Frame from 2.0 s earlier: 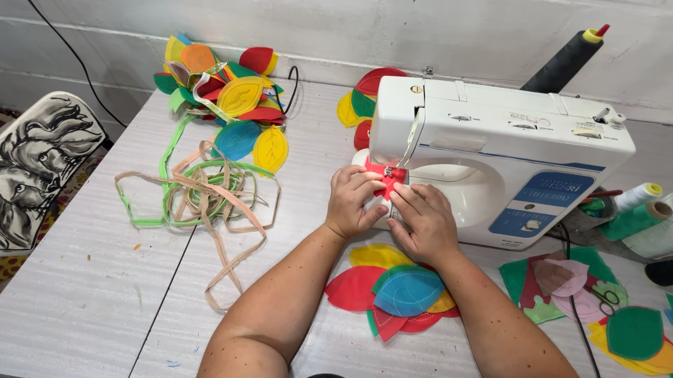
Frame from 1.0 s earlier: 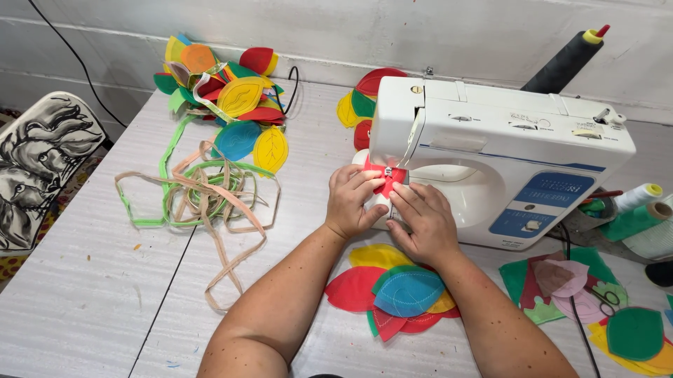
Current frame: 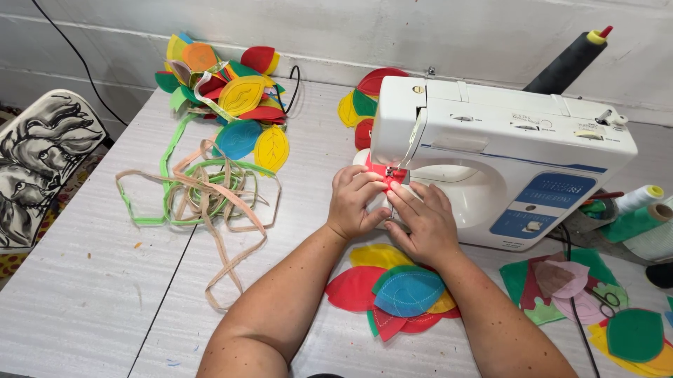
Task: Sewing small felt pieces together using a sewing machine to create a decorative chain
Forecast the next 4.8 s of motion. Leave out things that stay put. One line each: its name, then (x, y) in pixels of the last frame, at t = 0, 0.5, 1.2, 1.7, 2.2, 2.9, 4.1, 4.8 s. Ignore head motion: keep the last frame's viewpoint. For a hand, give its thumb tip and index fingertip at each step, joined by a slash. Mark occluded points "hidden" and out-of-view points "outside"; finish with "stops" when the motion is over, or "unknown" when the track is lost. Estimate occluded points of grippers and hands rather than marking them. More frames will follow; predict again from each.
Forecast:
red felt leaf with attached green and yellow leaves: (388, 175) (388, 174) (387, 173) (387, 173) (387, 172) (387, 173) (386, 177) (368, 171)
left hand: (394, 215)/(385, 189) (393, 211)/(384, 187) (393, 210)/(384, 184) (393, 209)/(384, 182) (393, 209)/(385, 178) (396, 209)/(384, 170) (395, 209)/(385, 173) (409, 223)/(389, 195)
right hand: (387, 222)/(388, 192) (385, 222)/(388, 192) (383, 224)/(388, 190) (383, 225)/(386, 190) (382, 226)/(386, 188) (400, 216)/(395, 199) (471, 225)/(463, 217) (419, 138)/(413, 134)

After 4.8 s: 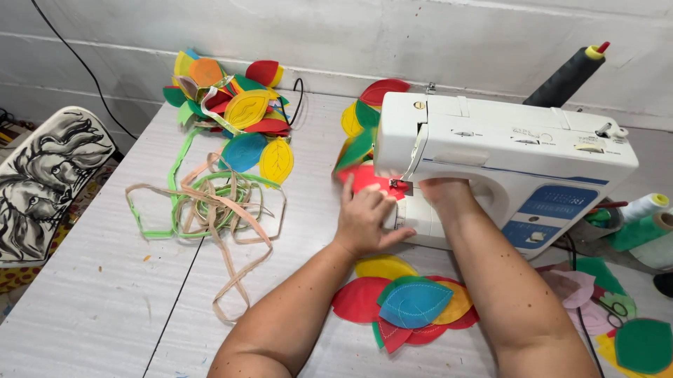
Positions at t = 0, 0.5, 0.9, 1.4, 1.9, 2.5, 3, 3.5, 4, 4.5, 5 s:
red felt leaf with attached green and yellow leaves: (372, 182) (379, 197) stops
left hand: (413, 233)/(393, 205) (428, 236)/(419, 219) (363, 186)/(373, 180) (368, 197)/(381, 186) (369, 197)/(383, 185) (372, 199)/(384, 185) (376, 199)/(385, 185) (378, 200)/(385, 183) (374, 202)/(382, 183) (368, 191)/(373, 174) (369, 190)/(381, 184)
right hand: (422, 148)/(416, 144) (421, 153)/(414, 151) (406, 214)/(400, 201) (385, 236)/(383, 210) (385, 237)/(384, 209) (385, 235)/(387, 207) stops

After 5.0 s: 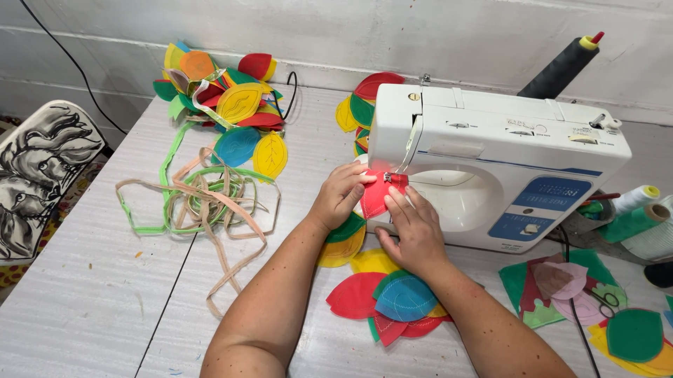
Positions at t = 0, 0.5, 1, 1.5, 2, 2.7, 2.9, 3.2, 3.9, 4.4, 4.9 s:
left hand: (363, 185)/(375, 178) (365, 186)/(375, 179) (369, 188)/(376, 179) (376, 200)/(376, 177) stops

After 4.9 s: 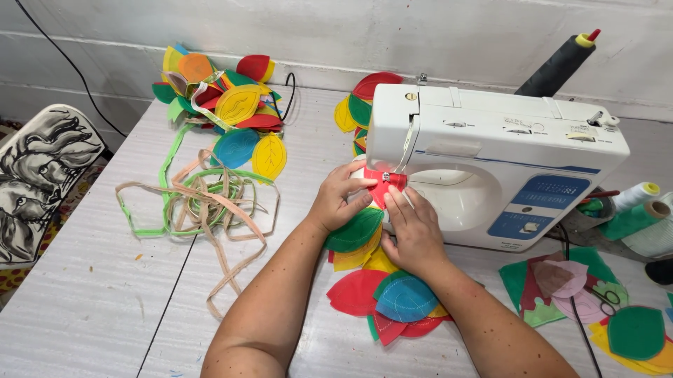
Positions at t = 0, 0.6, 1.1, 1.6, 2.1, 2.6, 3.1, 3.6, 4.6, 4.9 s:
left hand: (374, 197)/(378, 182) (374, 197)/(378, 180) (375, 198)/(378, 178) (377, 198)/(377, 182) (392, 239)/(379, 196) (392, 242)/(379, 196) (391, 239)/(380, 196) (393, 240)/(380, 195) (394, 242)/(380, 192) (400, 244)/(385, 189)

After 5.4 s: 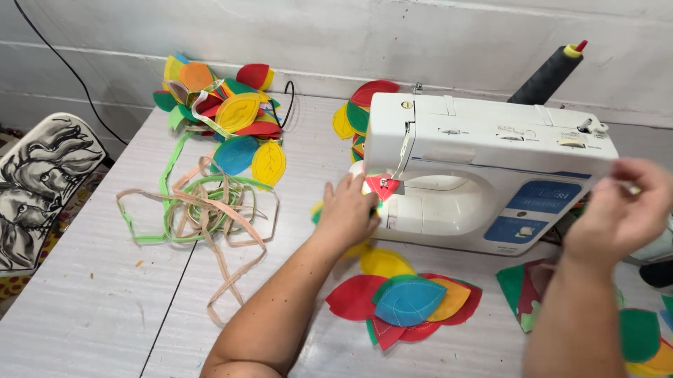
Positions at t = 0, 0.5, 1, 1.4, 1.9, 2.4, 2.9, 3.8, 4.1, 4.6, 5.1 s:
red felt leaf with attached green and yellow leaves: (381, 186) (381, 185) (381, 184) (384, 183) (388, 183) (404, 191) (399, 198) (391, 194) stops
left hand: (381, 218)/(373, 207) (393, 220)/(387, 203) (400, 235)/(385, 204) (400, 238)/(387, 198) (397, 229)/(376, 198) (408, 245)/(393, 197) (406, 255)/(393, 209) (412, 260)/(399, 209) (400, 252)/(392, 208) stops
right hand: (608, 181)/(622, 164) (601, 133)/(586, 135) (596, 216)/(599, 205) (431, 165)/(419, 161) (409, 176)/(411, 184) (435, 193)/(426, 178) (443, 155)/(435, 140) (408, 202)/(400, 191) (408, 210)/(402, 200) (405, 208)/(403, 199) (402, 207)/(402, 196)

